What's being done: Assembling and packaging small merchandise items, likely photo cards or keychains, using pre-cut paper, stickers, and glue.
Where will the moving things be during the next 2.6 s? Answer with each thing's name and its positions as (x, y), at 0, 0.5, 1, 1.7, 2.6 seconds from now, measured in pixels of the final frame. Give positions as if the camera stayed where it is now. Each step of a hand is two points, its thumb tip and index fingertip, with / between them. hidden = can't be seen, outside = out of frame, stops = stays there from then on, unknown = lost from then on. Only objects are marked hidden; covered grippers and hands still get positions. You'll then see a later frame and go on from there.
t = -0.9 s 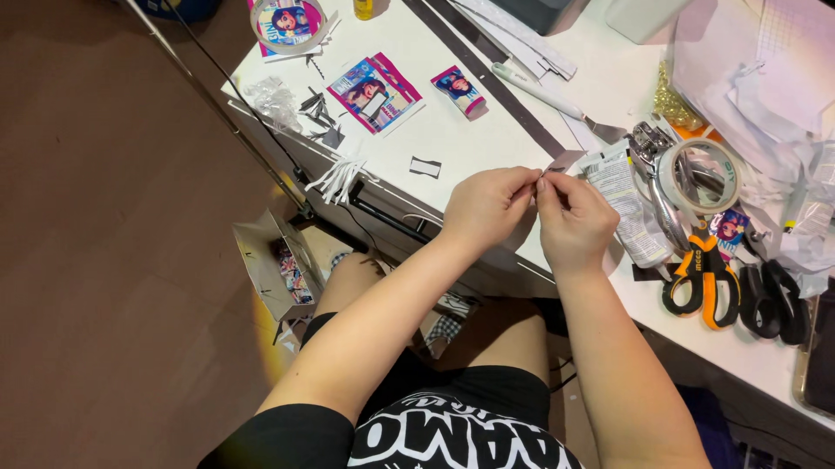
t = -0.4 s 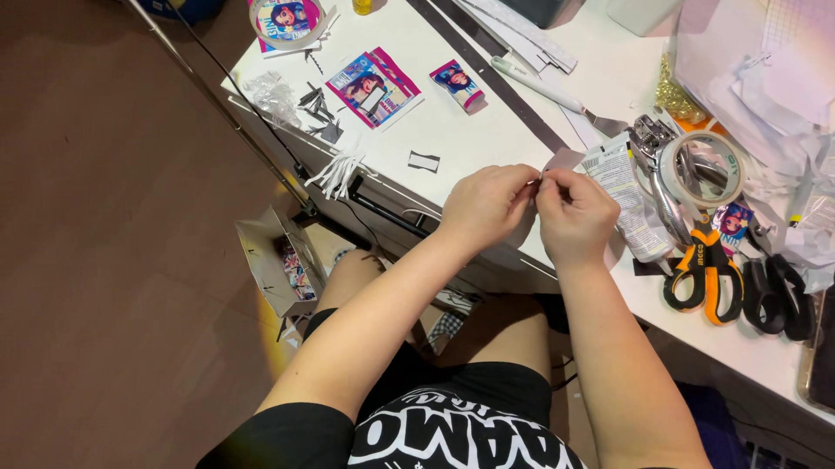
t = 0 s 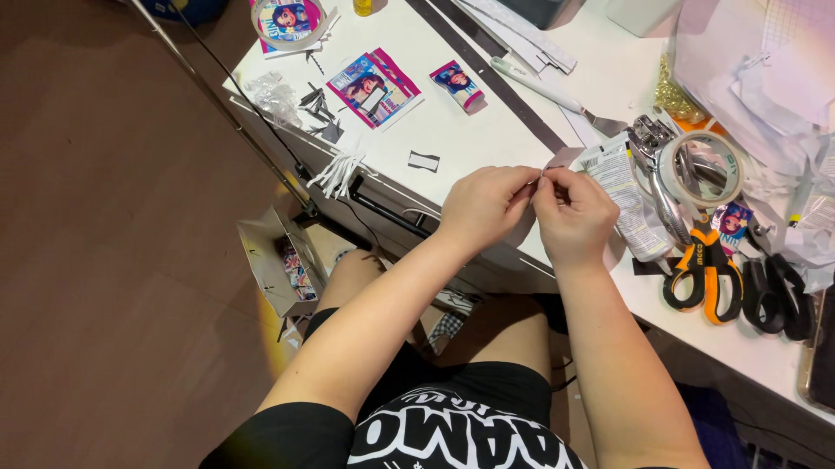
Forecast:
small pink printed packaging card: (564, 159) (547, 161) (560, 158) (568, 161) (561, 155)
left hand: (529, 190)/(539, 180) (517, 166)/(520, 159) (529, 182)/(539, 177) (530, 187)/(541, 185) (529, 184)/(539, 178)
right hand: (547, 179)/(546, 175) (575, 180)/(571, 182) (547, 176)/(545, 173) stops

